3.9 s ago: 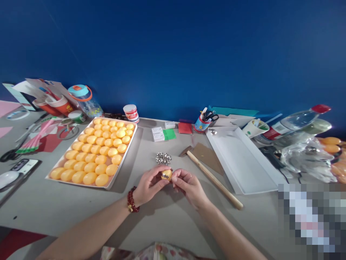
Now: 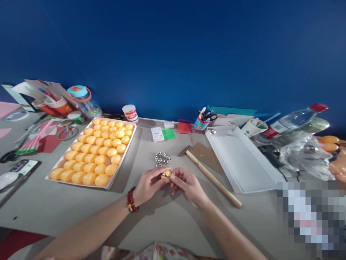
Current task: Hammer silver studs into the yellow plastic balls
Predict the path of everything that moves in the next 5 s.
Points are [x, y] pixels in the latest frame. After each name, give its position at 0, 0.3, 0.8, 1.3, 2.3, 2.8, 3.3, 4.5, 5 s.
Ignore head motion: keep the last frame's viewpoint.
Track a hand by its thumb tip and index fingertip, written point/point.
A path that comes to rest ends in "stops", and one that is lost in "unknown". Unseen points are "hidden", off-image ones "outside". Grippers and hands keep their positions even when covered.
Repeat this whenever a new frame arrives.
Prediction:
yellow plastic ball with studs: [167, 174] [166, 174] [166, 174] [166, 174] [162, 171] [158, 166] [158, 166] [159, 167] [160, 169]
wooden-handled hammer: [211, 177] [211, 177] [211, 177] [211, 177] [211, 177] [201, 175] [195, 180] [197, 180] [204, 178]
left hand: [168, 179]/[171, 169] [168, 179]/[171, 169] [168, 179]/[171, 169] [168, 179]/[170, 170] [163, 175]/[165, 164] [162, 168]/[162, 160] [161, 168]/[163, 159] [162, 170]/[163, 160] [160, 172]/[163, 164]
right hand: [172, 176]/[172, 179] [172, 175]/[172, 179] [171, 176]/[173, 179] [172, 175]/[173, 179] [196, 163]/[196, 159] [189, 167]/[187, 163] [182, 173]/[177, 169] [184, 172]/[180, 167] [190, 165]/[188, 159]

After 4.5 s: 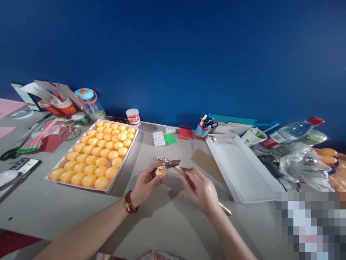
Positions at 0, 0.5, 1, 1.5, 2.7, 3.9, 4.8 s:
yellow plastic ball with studs: [161, 171] [161, 173] [161, 176] [162, 175] [156, 171] [167, 179] [169, 185]
wooden-handled hammer: [198, 187] [205, 185] [203, 185] [209, 186] [214, 186] stops
left hand: [164, 175]/[164, 165] [161, 177]/[164, 169] [162, 180]/[163, 166] [162, 182]/[162, 166] [154, 170]/[157, 167] [166, 186]/[166, 168] [167, 191]/[172, 177]
right hand: [185, 178]/[181, 172] [191, 171]/[189, 165] [189, 172]/[188, 167] [194, 168]/[193, 163] [198, 169]/[196, 163] [173, 185]/[170, 177] [173, 185]/[170, 180]

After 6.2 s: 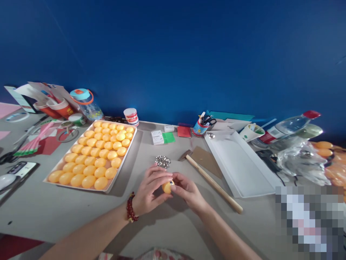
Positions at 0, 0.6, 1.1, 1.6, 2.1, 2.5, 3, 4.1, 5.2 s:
left hand: [170, 195]/[173, 179] [169, 188]/[170, 176] [169, 188]/[169, 177] [171, 191]/[169, 178] [167, 189]/[172, 177] [169, 193]/[174, 178] [169, 194]/[172, 178] [167, 193]/[172, 184] [164, 192]/[175, 181]
right hand: [172, 186]/[168, 181] [170, 186]/[168, 179] [169, 185]/[168, 181] [169, 187]/[170, 183] [174, 186]/[168, 180] [174, 189]/[168, 181] [175, 187]/[166, 183] [178, 188]/[166, 187] [175, 191]/[163, 187]

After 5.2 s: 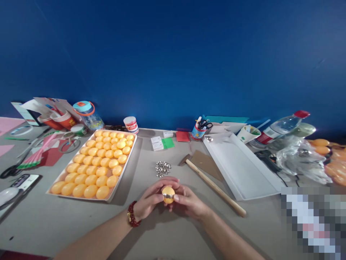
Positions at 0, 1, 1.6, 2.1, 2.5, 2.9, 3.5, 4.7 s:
yellow plastic ball with studs: [168, 194] [170, 190] [157, 175] [158, 177] [154, 173] [156, 175] [156, 176] [162, 179]
silver stud: hidden hidden hidden hidden hidden hidden [165, 174] [174, 178]
left hand: [165, 197]/[175, 187] [170, 196]/[174, 184] [156, 178]/[158, 169] [159, 181]/[162, 172] [154, 176]/[156, 168] [156, 177]/[157, 169] [157, 177]/[158, 170] [161, 185]/[163, 174]
right hand: [175, 197]/[164, 193] [172, 189]/[167, 185] [174, 186]/[165, 177] [174, 189]/[165, 177] [174, 189]/[164, 176] [178, 184]/[167, 178] [176, 187]/[165, 176] [175, 181]/[174, 176]

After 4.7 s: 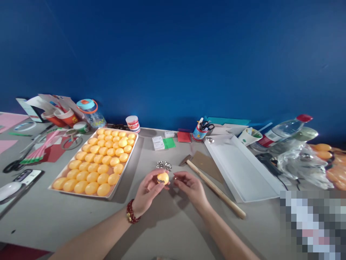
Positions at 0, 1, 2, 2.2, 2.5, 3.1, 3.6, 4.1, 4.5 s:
silver stud: [175, 178] [176, 184] [174, 186] stops
right hand: [176, 181]/[175, 176] [178, 184]/[178, 185] [177, 185]/[177, 187] stops

